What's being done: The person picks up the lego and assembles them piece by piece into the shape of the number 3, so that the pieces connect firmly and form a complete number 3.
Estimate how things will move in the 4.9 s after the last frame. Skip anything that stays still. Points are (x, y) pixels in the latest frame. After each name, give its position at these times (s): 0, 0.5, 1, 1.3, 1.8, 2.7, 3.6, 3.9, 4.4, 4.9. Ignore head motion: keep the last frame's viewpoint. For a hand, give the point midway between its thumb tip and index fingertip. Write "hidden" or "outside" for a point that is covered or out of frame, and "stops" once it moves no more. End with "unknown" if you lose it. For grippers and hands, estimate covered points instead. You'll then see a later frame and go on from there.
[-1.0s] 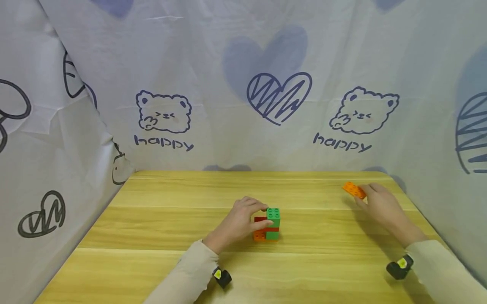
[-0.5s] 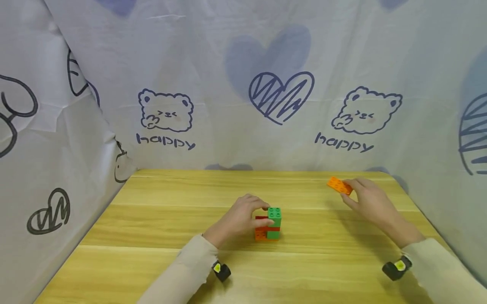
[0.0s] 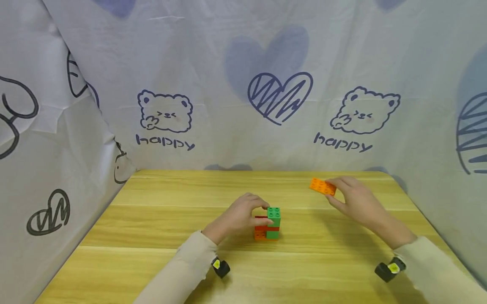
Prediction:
flat orange lego plate: (323, 187) (305, 191) (288, 200) (281, 205) (276, 211) (267, 209) stops
right hand: (321, 188) (304, 192) (288, 199) (281, 205) (276, 209) (269, 208) stops

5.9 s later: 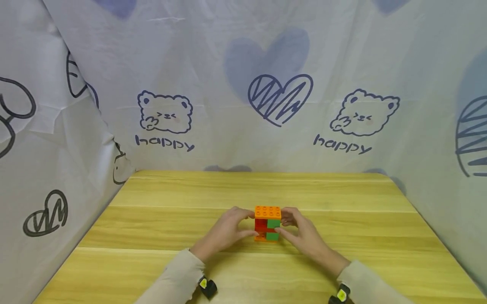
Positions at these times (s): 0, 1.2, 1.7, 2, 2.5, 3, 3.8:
flat orange lego plate: (268, 212) (267, 202) (269, 195) (268, 194) (268, 196) stops
green, red and orange lego stack: (268, 230) (268, 223) (270, 218) stops
left hand: (255, 222) (257, 216) (259, 212) stops
right hand: (275, 217) (275, 212) (275, 203) (274, 202) (273, 203) stops

